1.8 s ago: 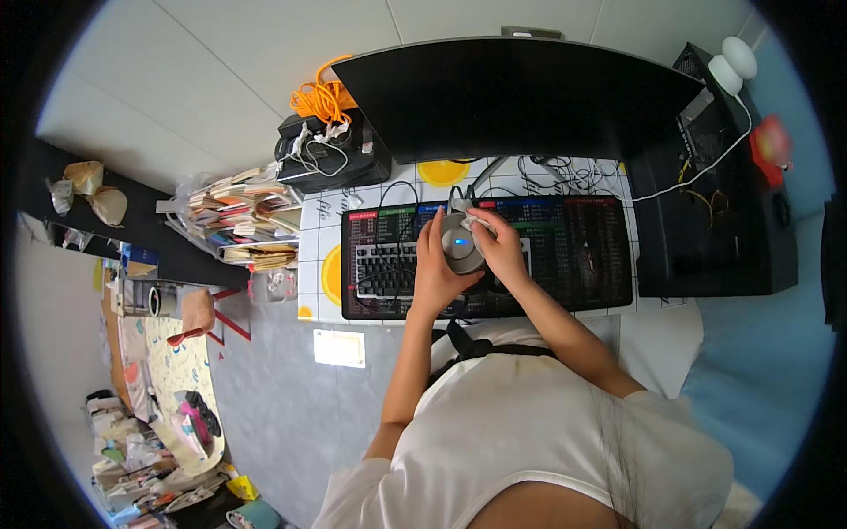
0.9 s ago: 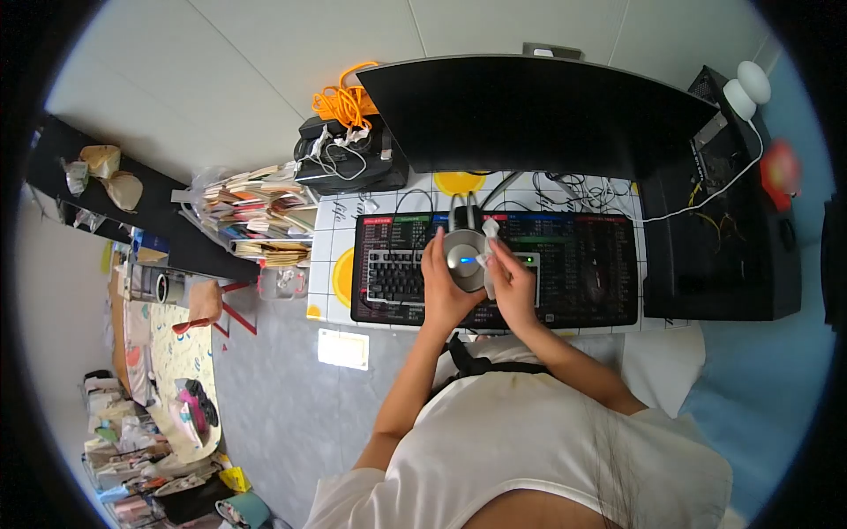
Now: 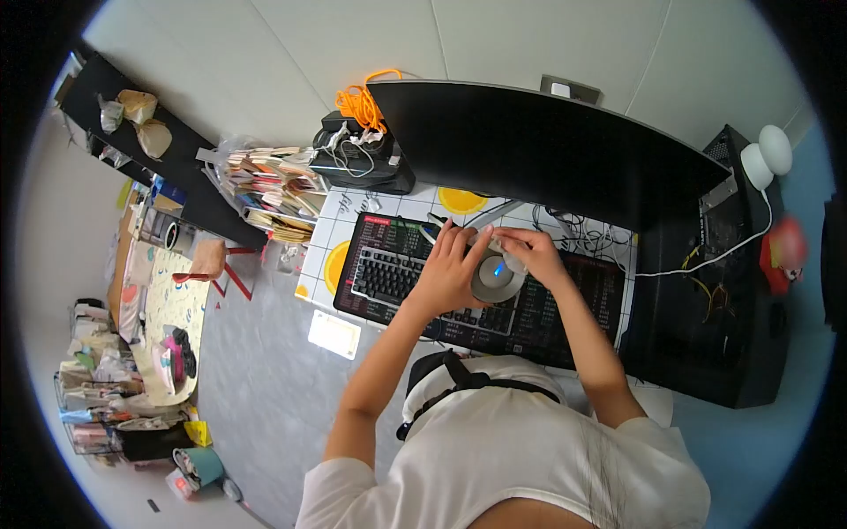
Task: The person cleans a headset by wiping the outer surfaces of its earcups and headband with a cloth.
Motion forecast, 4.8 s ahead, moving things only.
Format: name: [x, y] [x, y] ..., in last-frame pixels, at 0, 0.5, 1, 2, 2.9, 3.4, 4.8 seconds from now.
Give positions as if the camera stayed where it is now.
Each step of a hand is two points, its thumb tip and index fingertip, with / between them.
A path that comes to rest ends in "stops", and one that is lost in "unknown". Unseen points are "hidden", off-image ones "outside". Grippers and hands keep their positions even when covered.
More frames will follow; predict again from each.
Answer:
gray and black headset: [491, 267] [490, 264] [457, 252] [421, 267] [418, 267] [424, 275] [413, 273]
white cleaning cloth: [511, 257] [507, 256] [478, 253] [436, 256] [445, 270] [449, 279] [438, 270]
left hand: [490, 300]/[494, 226] [494, 295]/[480, 231] [473, 282]/[441, 225] [425, 303]/[402, 241] [425, 303]/[391, 245] [428, 309]/[401, 249] [432, 310]/[400, 249]
right hand: [505, 243]/[497, 231] [508, 254]/[503, 239] [483, 244]/[484, 224] [440, 252]/[429, 237] [443, 263]/[446, 248] [448, 269]/[455, 255] [440, 268]/[438, 247]

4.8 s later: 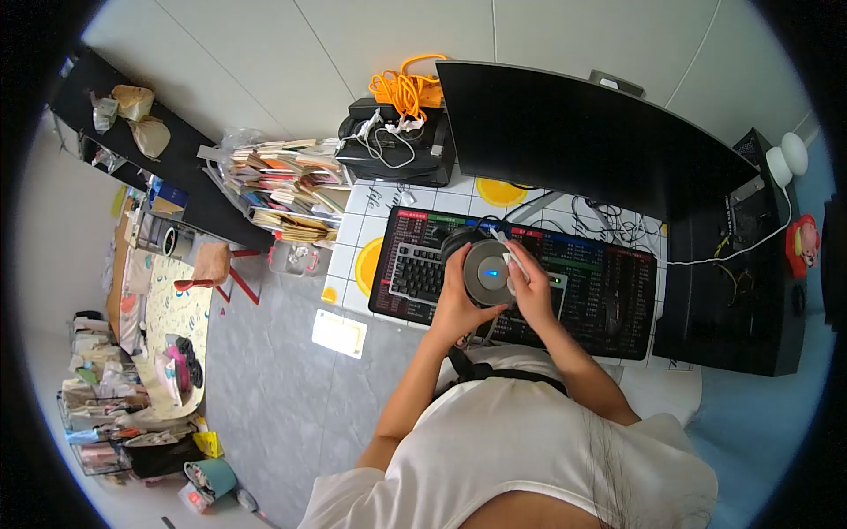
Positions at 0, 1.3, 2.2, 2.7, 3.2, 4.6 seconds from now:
gray and black headset: [486, 270] [500, 250] [504, 257] [504, 262] [516, 274] [517, 269]
white cleaning cloth: [511, 266] [519, 242] [525, 245] [526, 249] [533, 252] [532, 253]
left hand: [508, 308]/[474, 245] [518, 284]/[485, 220] [485, 289]/[494, 207] [477, 286]/[512, 208] [509, 314]/[507, 220] [524, 305]/[511, 221]
right hand: [513, 264]/[509, 242] [524, 234]/[519, 217] [526, 231]/[514, 217] [526, 235]/[516, 220] [529, 242]/[519, 233] [535, 244]/[532, 236]

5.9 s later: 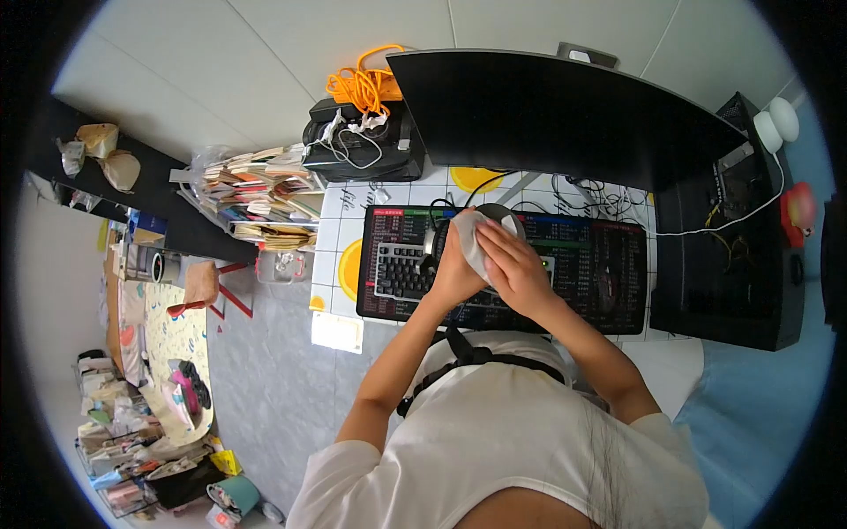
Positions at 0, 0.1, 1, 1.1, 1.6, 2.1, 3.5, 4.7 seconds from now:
gray and black headset: [492, 241] [486, 246] [496, 241] [501, 242] [486, 238] [479, 254] [481, 229] [482, 231]
white cleaning cloth: [474, 238] [480, 231] [521, 240] [528, 236] [512, 258] [503, 241] [485, 257] [471, 249]
left hand: [502, 263]/[485, 212] [508, 264]/[490, 218] [513, 274]/[485, 204] [518, 277]/[491, 205] [503, 248]/[455, 215] [483, 264]/[444, 221] [472, 264]/[423, 212] [452, 261]/[425, 222]
right hand: [492, 260]/[483, 235] [496, 244]/[490, 221] [524, 224]/[517, 215] [530, 220]/[521, 219] [522, 238]/[517, 224] [512, 234]/[505, 221] [495, 265]/[489, 244] [485, 263]/[467, 255]

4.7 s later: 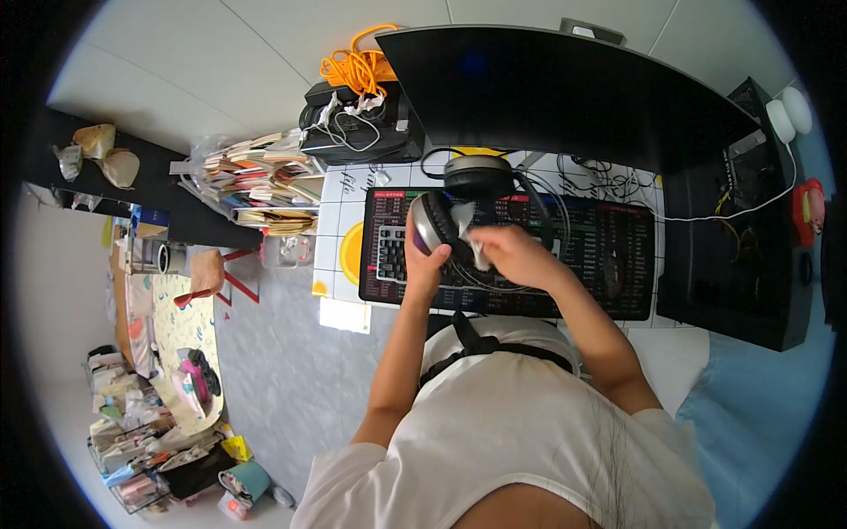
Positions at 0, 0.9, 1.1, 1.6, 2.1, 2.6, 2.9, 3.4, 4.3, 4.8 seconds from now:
gray and black headset: [482, 214] [476, 226] [472, 238] [504, 241] [507, 235] [477, 210] [484, 199] [479, 192] [488, 188] [503, 202]
white cleaning cloth: [470, 234] [512, 216] [513, 213] [470, 202] [512, 238] [591, 257] [567, 253] [504, 209] [504, 252] [535, 235]
left hand: [450, 247]/[423, 206] [468, 257]/[423, 199] [473, 273]/[427, 202] [474, 289]/[498, 241] [478, 279]/[487, 233] [452, 238]/[434, 210] [438, 226]/[469, 214] [439, 222]/[500, 222] [448, 221]/[489, 229] [459, 221]/[483, 229]
right hand: [485, 249]/[466, 240] [537, 211]/[519, 200] [536, 210]/[519, 199] [487, 221]/[474, 212] [519, 259]/[512, 252] [602, 267]/[600, 250] [581, 257]/[577, 246] [519, 226]/[513, 211] [503, 228]/[490, 213] [547, 210]/[530, 201]

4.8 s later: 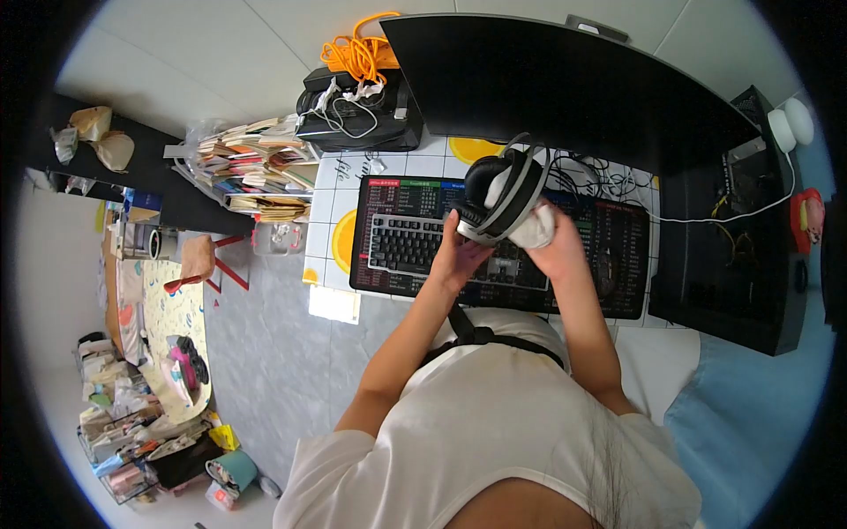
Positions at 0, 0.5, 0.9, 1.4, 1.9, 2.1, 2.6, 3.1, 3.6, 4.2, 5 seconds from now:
gray and black headset: [500, 193] [497, 188] [493, 188] [495, 194] [507, 200] [510, 195] [504, 196] [510, 193] [507, 202] [499, 230] [502, 228]
white cleaning cloth: [532, 227] [497, 246] [482, 234] [510, 210] [514, 217] [480, 233] [508, 217] [498, 225] [488, 232] [518, 208] [524, 211]
left hand: [454, 211]/[478, 220] [451, 208]/[490, 218] [449, 210]/[490, 216] [453, 213]/[495, 231] [462, 214]/[498, 232] [460, 215]/[497, 235] [456, 213]/[496, 234] [461, 211]/[486, 230] [473, 214]/[482, 227] [495, 263]/[494, 192] [488, 261]/[503, 204]
right hand: [544, 203]/[528, 193] [514, 239]/[492, 210] [494, 235]/[493, 210] [517, 209]/[520, 196] [523, 204]/[524, 185] [499, 248]/[489, 224] [523, 235]/[517, 221] [505, 245]/[489, 238] [509, 239]/[505, 226] [519, 215]/[516, 203] [531, 202]/[535, 201]

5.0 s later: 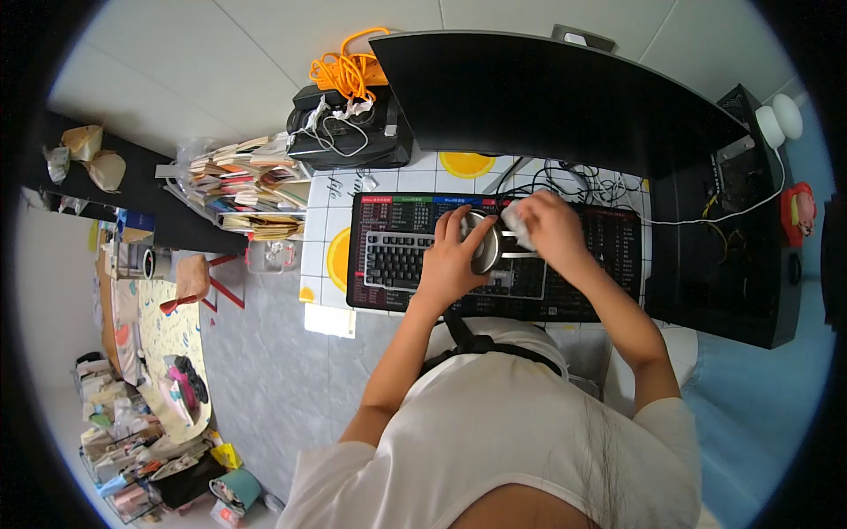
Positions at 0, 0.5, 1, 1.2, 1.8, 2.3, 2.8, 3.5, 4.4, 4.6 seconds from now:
gray and black headset: [496, 243] [504, 256] [504, 259] [506, 261] [513, 263] [518, 266] [534, 272] [543, 274] [550, 277] [550, 276]
white cleaning cloth: [517, 225] [524, 266] [525, 264] [526, 268] [533, 266] [532, 262] [547, 266] [558, 269] stops
left hand: [484, 276]/[497, 219] [488, 283]/[509, 236] [486, 285]/[509, 238] [489, 287]/[516, 243] [493, 289]/[528, 249] [500, 287]/[529, 244] [519, 299]/[548, 251] [531, 300]/[558, 255] [535, 302]/[561, 250] [534, 297]/[561, 247]
right hand: [525, 216]/[528, 214] [519, 251]/[525, 243] [521, 254]/[524, 248] [520, 261]/[524, 259] [532, 265]/[530, 270] [536, 262]/[529, 258] [549, 267]/[544, 268] [557, 267]/[555, 268] [561, 264]/[557, 258] [559, 260]/[554, 261]

